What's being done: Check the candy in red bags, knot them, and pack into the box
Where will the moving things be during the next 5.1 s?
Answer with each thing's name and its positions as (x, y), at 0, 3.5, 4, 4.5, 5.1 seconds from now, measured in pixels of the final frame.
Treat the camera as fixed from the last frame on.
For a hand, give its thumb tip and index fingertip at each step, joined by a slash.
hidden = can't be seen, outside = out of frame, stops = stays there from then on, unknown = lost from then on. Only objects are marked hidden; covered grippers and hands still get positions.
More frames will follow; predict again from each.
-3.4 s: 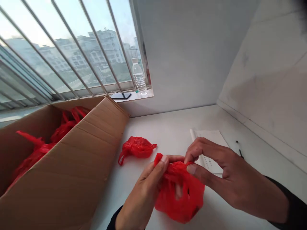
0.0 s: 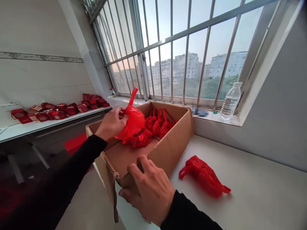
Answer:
red plastic candy bag: (130, 125) (193, 127) stops
red plastic candy bag: (204, 176) (244, 209) outside outside (267, 224)
right hand: (118, 195)/(128, 175) outside outside outside outside

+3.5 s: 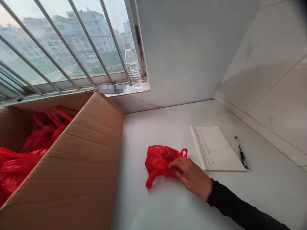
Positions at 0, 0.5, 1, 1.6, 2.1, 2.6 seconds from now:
red plastic candy bag: (162, 161) (176, 163) (178, 160) (174, 161) (172, 161) (176, 141)
right hand: (176, 171)/(169, 170) (203, 167)/(193, 161) (203, 160)/(196, 156) (191, 154)/(186, 151) (188, 154)/(187, 145) (201, 119)/(202, 125)

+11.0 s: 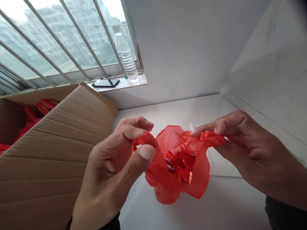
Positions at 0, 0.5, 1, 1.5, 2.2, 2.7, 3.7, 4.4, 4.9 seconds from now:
red plastic candy bag: (177, 165) (186, 170) (189, 163) (185, 155) (181, 170) (178, 163) (170, 154) (173, 149) (175, 150)
left hand: (153, 142)/(151, 146) (185, 152)/(189, 137) (176, 137)/(182, 152) (214, 184)/(211, 175) (185, 161)/(191, 161) (169, 146)/(184, 139) (147, 149)/(152, 153) (145, 145)/(144, 153) (177, 171)/(181, 147)
right hand: (214, 143)/(217, 141) (194, 149)/(193, 128) (226, 135)/(205, 140) (202, 176)/(200, 162) (188, 143)/(176, 135) (181, 138)/(179, 141) (190, 121)/(188, 124) unknown

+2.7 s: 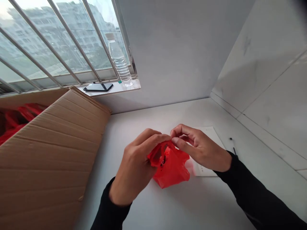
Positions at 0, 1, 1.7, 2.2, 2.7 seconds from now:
red plastic candy bag: (170, 166) (163, 158) (165, 152) (169, 153) hidden
left hand: (162, 150)/(175, 142) (141, 153)/(146, 158) (138, 149)/(138, 158) (171, 175)/(174, 150) unknown
right hand: (172, 141)/(171, 145) (181, 125)/(180, 128) unknown

